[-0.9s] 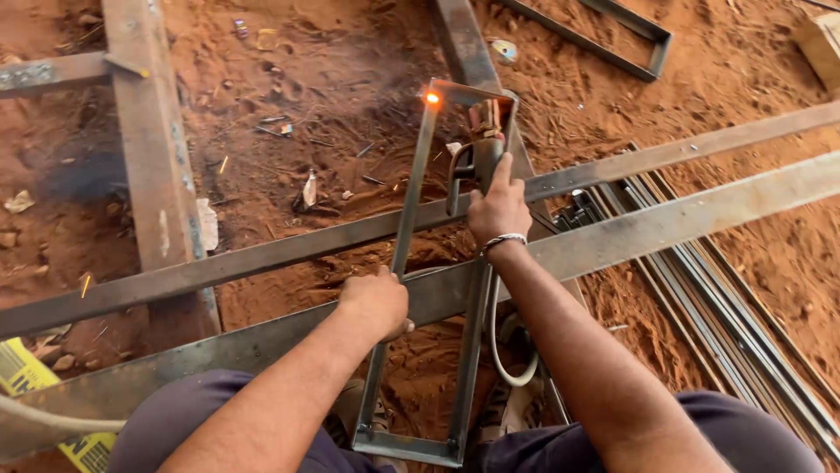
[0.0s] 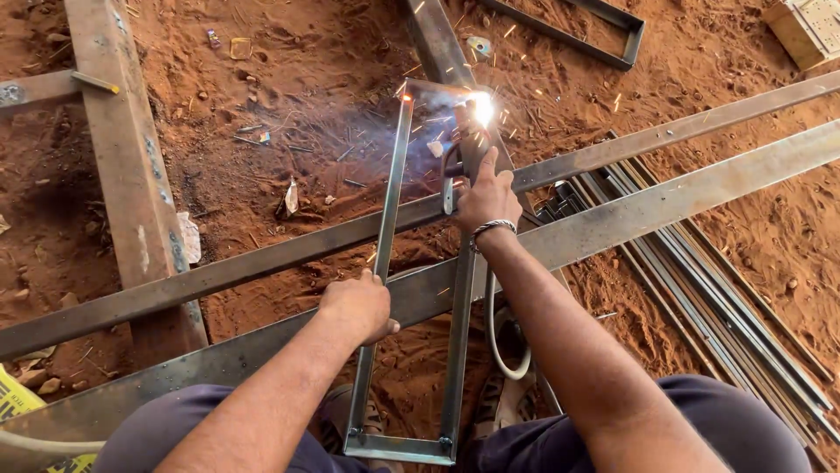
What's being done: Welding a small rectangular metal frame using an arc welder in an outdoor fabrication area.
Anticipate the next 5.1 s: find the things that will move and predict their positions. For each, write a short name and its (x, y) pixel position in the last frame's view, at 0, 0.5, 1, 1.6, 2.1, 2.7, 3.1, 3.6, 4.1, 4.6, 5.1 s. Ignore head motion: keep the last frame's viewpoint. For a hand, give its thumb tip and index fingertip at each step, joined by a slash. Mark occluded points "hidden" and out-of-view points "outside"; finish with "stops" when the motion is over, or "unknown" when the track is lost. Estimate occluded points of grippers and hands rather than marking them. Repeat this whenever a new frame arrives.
small rectangular metal frame: (423, 269) (423, 269) (424, 270) (427, 272) (458, 283) (458, 283) (458, 283) (458, 283) (458, 283) (425, 279) (429, 258)
welding electrode holder with cable: (475, 151) (476, 153) (477, 154) (424, 144) (781, 151) (684, 437) (730, 466) hidden hidden hidden hidden
left hand: (394, 330)/(370, 281) (395, 330)/(370, 288) (396, 329)/(371, 287) (396, 329)/(370, 282) (268, 215)/(275, 174) (74, 351)/(115, 342) outside outside (188, 273)/(210, 283) (391, 256)/(382, 267) (401, 223)/(399, 238)
right hand: (462, 189)/(497, 147) (460, 188)/(496, 147) (463, 186)/(498, 147) (435, 187)/(457, 133) (756, 162)/(759, 138) (680, 423)/(679, 434) (681, 399)/(692, 396) (637, 354)/(619, 341) (763, 216)/(702, 191) (467, 357)/(450, 303) (417, 310)/(403, 261)

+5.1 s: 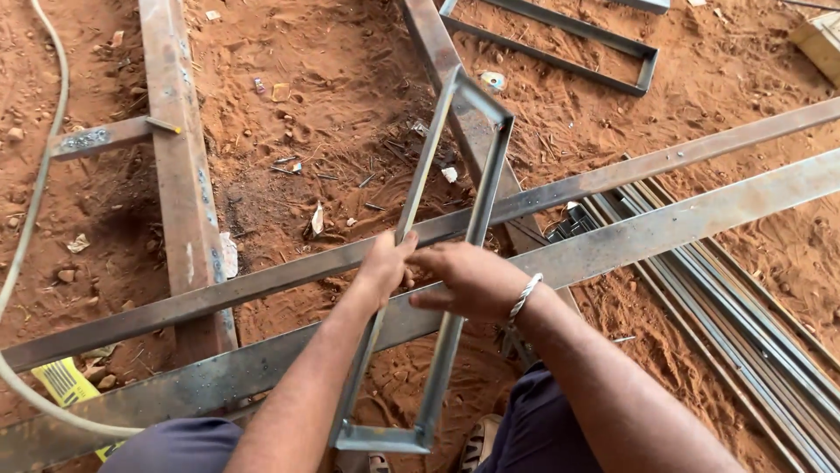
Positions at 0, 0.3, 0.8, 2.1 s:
small rectangular metal frame: (430, 263) (413, 184) (357, 133) (396, 100)
left hand: (411, 233)/(410, 248) (404, 161)/(394, 187) (372, 168)/(365, 158) (357, 240)/(345, 221)
right hand: (411, 307)/(402, 262) (425, 300)/(417, 254) (435, 315)/(424, 266) (451, 412)/(421, 344)

